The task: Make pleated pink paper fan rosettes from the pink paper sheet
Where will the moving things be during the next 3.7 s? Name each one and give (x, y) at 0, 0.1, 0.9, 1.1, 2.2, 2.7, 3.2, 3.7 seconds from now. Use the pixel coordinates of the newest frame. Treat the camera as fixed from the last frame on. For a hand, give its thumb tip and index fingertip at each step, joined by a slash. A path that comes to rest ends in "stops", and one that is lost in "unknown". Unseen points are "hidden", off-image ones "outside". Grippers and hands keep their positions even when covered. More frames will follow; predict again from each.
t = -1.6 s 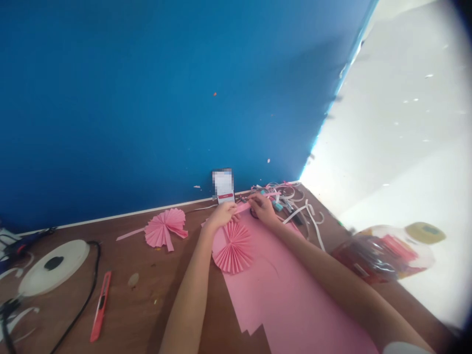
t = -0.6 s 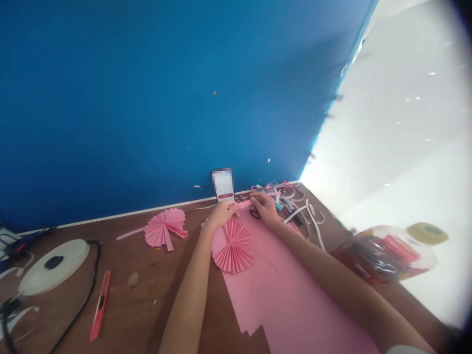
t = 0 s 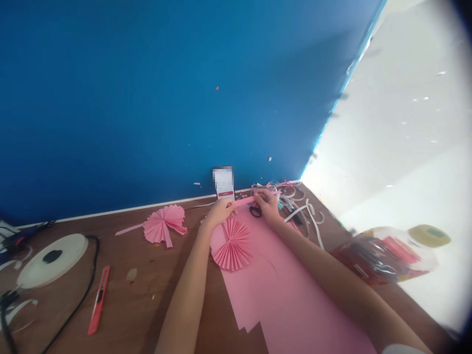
folded pink paper strip: (244, 201) (245, 199) (255, 204) (256, 204) (240, 201) (238, 202) (238, 205) (229, 211)
left hand: (237, 205)/(237, 212) (236, 203)/(236, 209) (250, 204)/(252, 208) (250, 204)/(251, 210) (234, 207)/(235, 210) (228, 206)/(229, 204) (223, 208)/(222, 208) (223, 201)/(220, 197)
right hand: (256, 194)/(255, 193) (259, 192)/(256, 190) (248, 203)/(246, 216) (248, 203)/(248, 215) (252, 197)/(248, 197) (254, 197)/(249, 195) (256, 197)/(252, 197) (238, 215)/(230, 213)

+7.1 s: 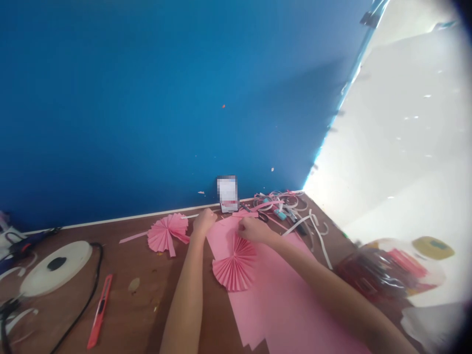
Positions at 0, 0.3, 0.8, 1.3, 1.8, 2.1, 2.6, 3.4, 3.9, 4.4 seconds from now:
pleated pink paper fan: (235, 264) (235, 264) (235, 264) (235, 264) (234, 258) (235, 259) (234, 241) (240, 230) (240, 226) (232, 225)
folded pink paper strip: hidden hidden (216, 223) (231, 208) (238, 210) stops
left hand: (214, 216)/(214, 220) (207, 206)/(208, 211) (218, 196)/(221, 200) (235, 198)/(233, 197) (240, 241)/(232, 237) (240, 245)/(237, 239) (233, 228)/(236, 221) (234, 212)/(230, 210) (233, 216)/(234, 204) (231, 204)/(235, 204)
right hand: (242, 232)/(242, 234) (250, 208)/(250, 211) (235, 215)/(235, 219) (231, 217)/(231, 222) (240, 212)/(243, 219) (240, 212)/(246, 219) (241, 208)/(245, 216) (239, 211)/(245, 216) (242, 209)/(243, 211) (240, 211)/(235, 210)

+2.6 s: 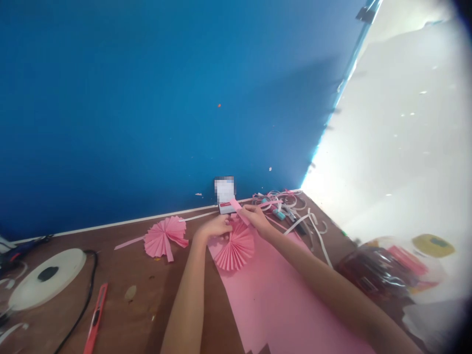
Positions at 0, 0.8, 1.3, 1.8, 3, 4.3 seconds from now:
pleated pink paper fan: (233, 246) (239, 234) (239, 230) (230, 229) (237, 233) (235, 229)
left hand: (232, 230)/(235, 223) (233, 215)/(228, 212) (231, 218)/(232, 206) (230, 206)/(234, 206) (237, 209)/(239, 210) (235, 207)/(237, 212)
right hand: (240, 210)/(244, 218) (238, 213)/(244, 218) (240, 211)/(242, 212) (239, 213)/(234, 212) (236, 212)/(232, 214) (237, 213)/(237, 211)

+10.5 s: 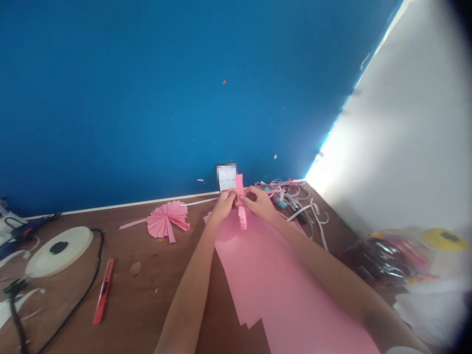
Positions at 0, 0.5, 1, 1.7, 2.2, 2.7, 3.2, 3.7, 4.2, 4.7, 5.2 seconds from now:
pleated pink paper fan: (242, 213) (242, 213) (245, 212) (247, 209) (244, 183) (245, 183) (244, 182) (243, 189) (243, 195) (237, 227) (232, 232)
folded pink paper strip: (240, 188) (240, 186) (238, 187) (236, 185) (231, 187) (229, 188) (229, 189) (230, 197) (233, 207) (242, 243) (240, 250)
left hand: (237, 191)/(237, 201) (241, 193)/(240, 199) (241, 191)/(242, 196) (241, 190)/(241, 198) (239, 192)/(235, 186) (236, 190)/(232, 191) (235, 192)/(231, 192) (238, 197)/(231, 198) (237, 200)/(230, 210) (239, 186)/(244, 196) (245, 200)/(251, 202)
right hand: (242, 197)/(244, 198) (242, 196)/(245, 197) (243, 196)/(243, 196) (245, 193)/(245, 194) (250, 191)/(246, 194) (249, 190)/(249, 189) (254, 190)/(252, 192) (256, 195)/(251, 195) (258, 200)/(251, 197) (256, 214)/(246, 221) (246, 219)/(239, 226)

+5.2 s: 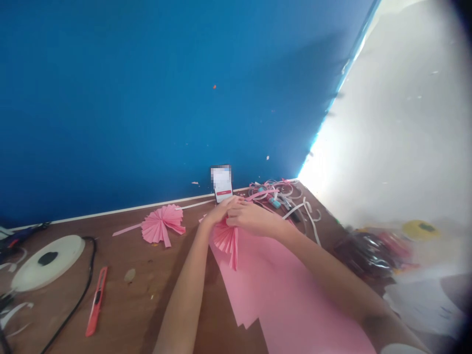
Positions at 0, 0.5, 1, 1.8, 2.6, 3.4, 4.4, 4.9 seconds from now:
pleated pink paper fan: (226, 234) (233, 223) (238, 217) (238, 227) (240, 237) (239, 227) stops
folded pink paper strip: (235, 251) (250, 237) (261, 222) (260, 227) (265, 237) (258, 232) (252, 233) (254, 234)
folded pink paper strip: (236, 204) (236, 204) (236, 204) (236, 204) (239, 202) (249, 184) (238, 195) (236, 198)
left hand: (239, 201)/(244, 203) (232, 204)/(234, 201) (227, 207)/(233, 195) (228, 218)/(235, 204) (237, 221)/(243, 210) (235, 213)/(240, 200) stops
right hand: (240, 220)/(234, 228) (247, 199)/(243, 198) (242, 207)/(237, 193) (250, 207)/(246, 203) (250, 204)/(245, 206) (256, 191)/(247, 186) (242, 201)/(234, 196) (241, 209)/(233, 210)

